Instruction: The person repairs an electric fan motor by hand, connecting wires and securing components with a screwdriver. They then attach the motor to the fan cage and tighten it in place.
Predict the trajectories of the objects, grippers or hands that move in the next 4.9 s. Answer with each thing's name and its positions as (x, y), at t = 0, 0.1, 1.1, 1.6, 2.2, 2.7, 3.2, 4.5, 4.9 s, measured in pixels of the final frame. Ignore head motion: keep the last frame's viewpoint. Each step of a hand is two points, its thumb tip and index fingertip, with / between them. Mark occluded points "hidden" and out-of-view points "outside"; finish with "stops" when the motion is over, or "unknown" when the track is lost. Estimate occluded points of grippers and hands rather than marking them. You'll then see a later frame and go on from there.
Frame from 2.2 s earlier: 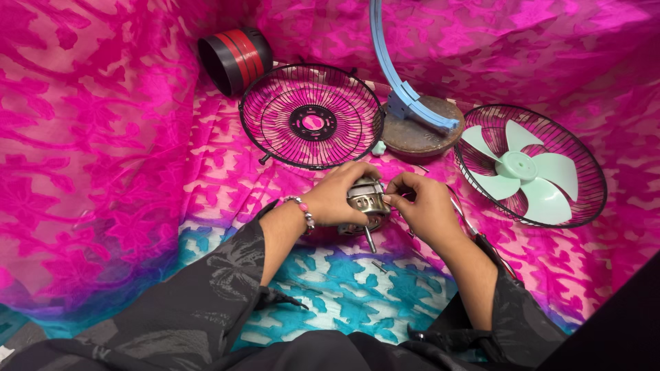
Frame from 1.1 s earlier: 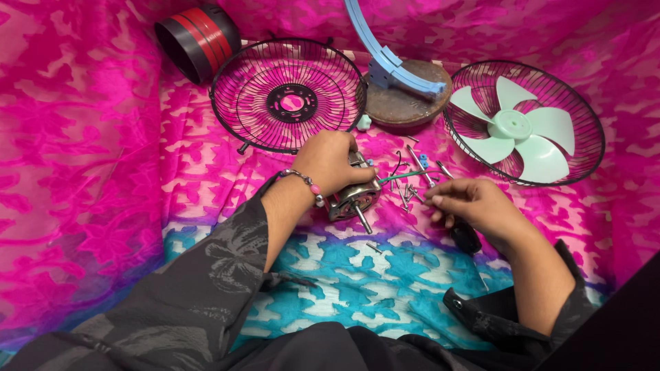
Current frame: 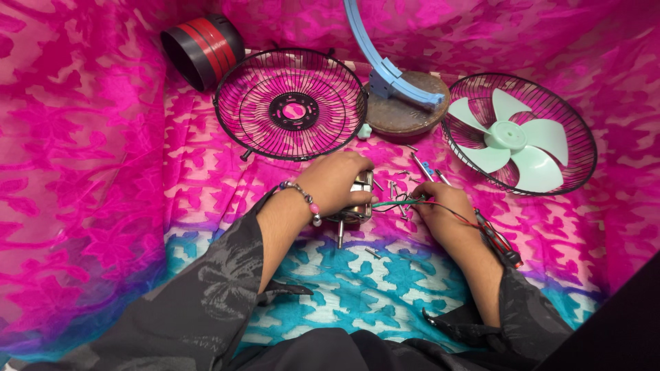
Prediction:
metal fan motor with wires: (351, 200) (351, 196) (333, 195) stops
small silver screw: hidden hidden (378, 175) (372, 171) (371, 165) (375, 166) (368, 167) (362, 167) (369, 165)
left hand: (371, 201)/(367, 171) (373, 200)/(371, 159) (370, 181)/(366, 181) (362, 176)/(360, 176) (359, 171)/(360, 166) (362, 172)/(364, 167) (358, 171)/(358, 170) (353, 147)/(355, 179) (367, 169)/(357, 171)
right hand: (414, 204)/(415, 191) (414, 203)/(412, 186) (396, 171)/(387, 169) (387, 166)/(384, 152) (393, 169)/(394, 148) (377, 152)/(374, 166) (380, 169)/(377, 159) (377, 165)/(376, 159) (384, 165)/(383, 159)

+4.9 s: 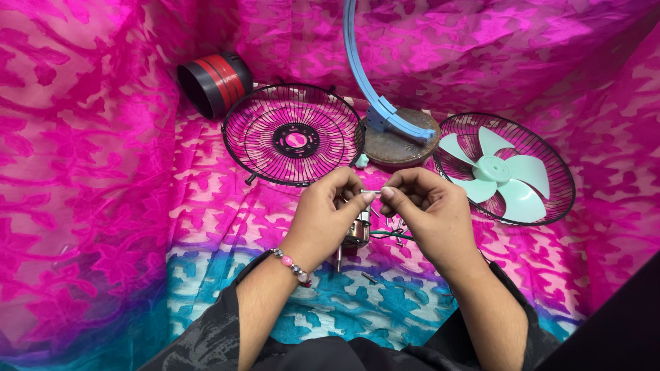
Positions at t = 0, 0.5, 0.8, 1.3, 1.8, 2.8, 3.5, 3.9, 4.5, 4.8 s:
metal fan motor with wires: (354, 224) (354, 224) (353, 220) (340, 225) (332, 227) (317, 232) stops
small silver screw: (373, 192) hidden hidden hidden (356, 196) hidden hidden hidden hidden hidden
left hand: (372, 195)/(362, 197) (382, 212)/(371, 222) (386, 236)/(366, 218) (356, 222)/(351, 203) (351, 221)/(344, 175) (347, 220)/(333, 173) (347, 220)/(333, 176) (348, 220)/(333, 173) (346, 219)/(331, 177) (347, 218)/(332, 180)
right hand: (387, 193)/(386, 187) (397, 206)/(384, 214) (411, 204)/(406, 210) (413, 206)/(408, 201) (363, 198)/(364, 184) (351, 196)/(350, 187) (348, 194)/(347, 197) (348, 197)/(347, 194) stops

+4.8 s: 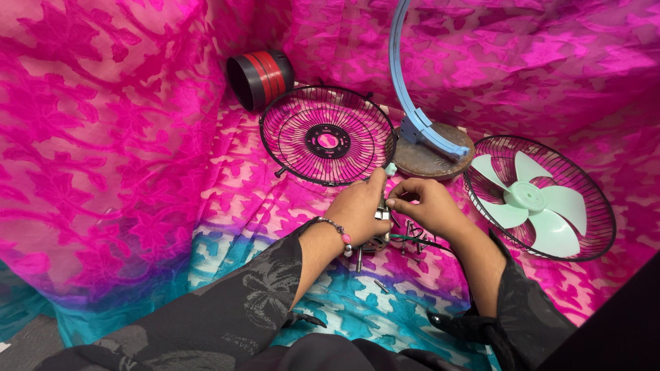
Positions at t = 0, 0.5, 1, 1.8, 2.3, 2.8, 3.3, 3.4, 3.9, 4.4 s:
right hand: (389, 205)/(391, 200) (391, 209)/(394, 201) (391, 205)/(390, 199) (392, 205)/(389, 203) (391, 206)/(389, 205) (402, 199)/(400, 195) (396, 211)/(391, 201) (396, 211)/(392, 201) (392, 210)/(394, 205) (395, 204)/(391, 203)

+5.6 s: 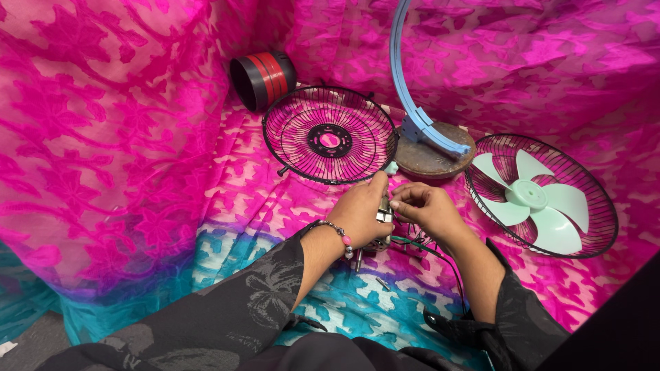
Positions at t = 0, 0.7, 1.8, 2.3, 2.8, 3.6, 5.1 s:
right hand: (392, 205)/(391, 202) (399, 198)/(393, 200) (387, 205)/(394, 199) (391, 201)/(395, 201) (396, 198)/(393, 195) (388, 208)/(389, 191) (389, 201)/(386, 189)

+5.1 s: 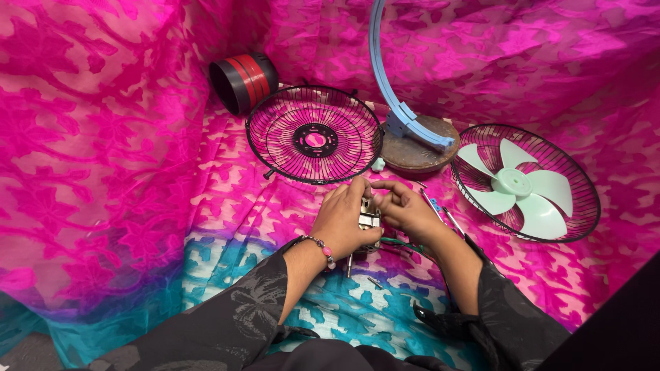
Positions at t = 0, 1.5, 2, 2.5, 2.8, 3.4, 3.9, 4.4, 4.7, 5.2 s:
large black-handled screwdriver: hidden hidden hidden hidden hidden hidden hidden hidden (435, 209) (450, 225)
left hand: (378, 231)/(367, 190) (378, 231)/(367, 191) (380, 232)/(368, 191) (378, 233)/(368, 189) (379, 233)/(368, 190) (379, 235)/(368, 189) (379, 233)/(369, 190) (380, 233)/(374, 202) (375, 219)/(376, 198) (384, 215)/(381, 201)
right hand: (377, 199)/(374, 187) (384, 209)/(379, 190) (375, 213)/(372, 191) (383, 207)/(377, 190) (376, 213)/(372, 186) (381, 214)/(377, 183) (380, 214)/(379, 182) (395, 199)/(389, 187) (434, 208)/(427, 202) (437, 231)/(442, 220)

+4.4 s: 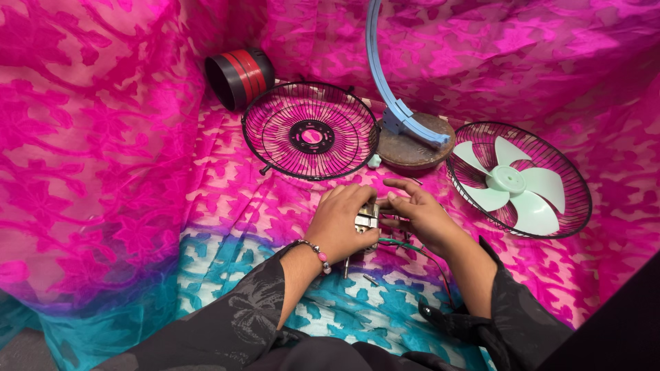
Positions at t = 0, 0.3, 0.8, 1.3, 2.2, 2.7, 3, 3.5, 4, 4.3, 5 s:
large black-handled screwdriver: hidden (431, 208) (445, 224) (458, 227) (433, 255) (428, 260) (423, 263) (420, 266) (426, 262) (425, 269) (430, 253)
left hand: (376, 232)/(370, 201) (371, 218)/(372, 197) (380, 214)/(377, 200) (381, 202)/(375, 193) (383, 190)/(374, 184) (383, 191)/(372, 189) (373, 182)/(370, 181) stops
right hand: (392, 197)/(385, 186) (430, 207)/(423, 201) (433, 230)/(438, 219) (448, 232)/(459, 220) (436, 251)/(422, 233) (416, 268)/(413, 244) (411, 269)/(409, 246) (412, 263)/(407, 246) (418, 269)/(430, 243) (419, 251)/(414, 276) (430, 243)/(441, 274)

